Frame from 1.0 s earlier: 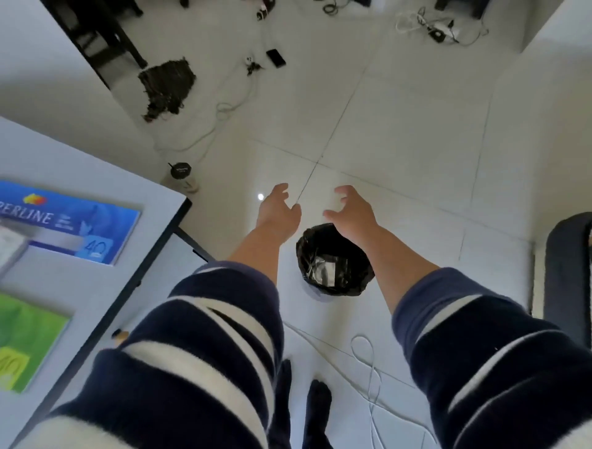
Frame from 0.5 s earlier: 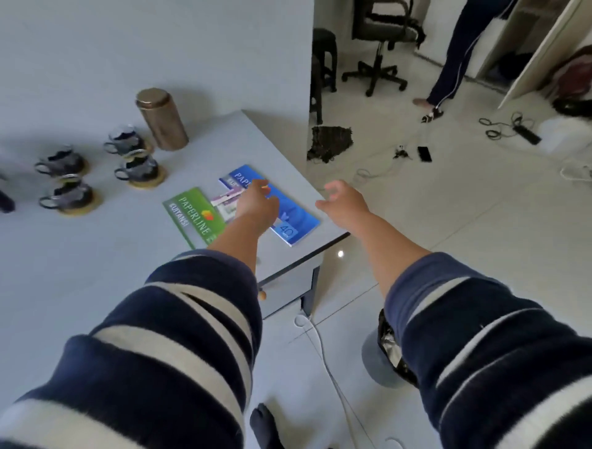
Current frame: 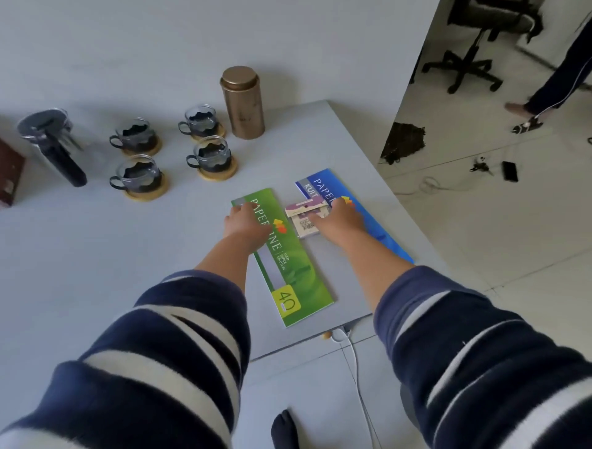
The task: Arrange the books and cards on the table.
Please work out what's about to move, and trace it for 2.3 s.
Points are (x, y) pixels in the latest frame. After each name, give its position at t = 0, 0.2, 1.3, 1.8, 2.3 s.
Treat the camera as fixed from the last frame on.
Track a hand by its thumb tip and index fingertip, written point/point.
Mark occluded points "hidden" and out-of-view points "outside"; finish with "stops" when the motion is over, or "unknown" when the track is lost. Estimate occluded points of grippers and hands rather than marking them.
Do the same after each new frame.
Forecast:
green receipt book: (282, 257) (285, 257) (284, 249) (290, 196) (291, 163)
blue receipt book: (364, 220) (364, 220) (338, 215) (314, 184) (307, 144)
small purple and white card pack: (305, 217) (303, 214) (320, 179) (307, 153) (299, 123)
left hand: (269, 225)/(251, 204) (271, 227)/(246, 194) (251, 218)/(233, 206) (276, 145)/(277, 145) (285, 123)/(281, 132)
right hand: (310, 215)/(332, 208) (301, 221)/(332, 194) (319, 176)/(334, 156) (303, 142)/(314, 132) (298, 117)/(303, 114)

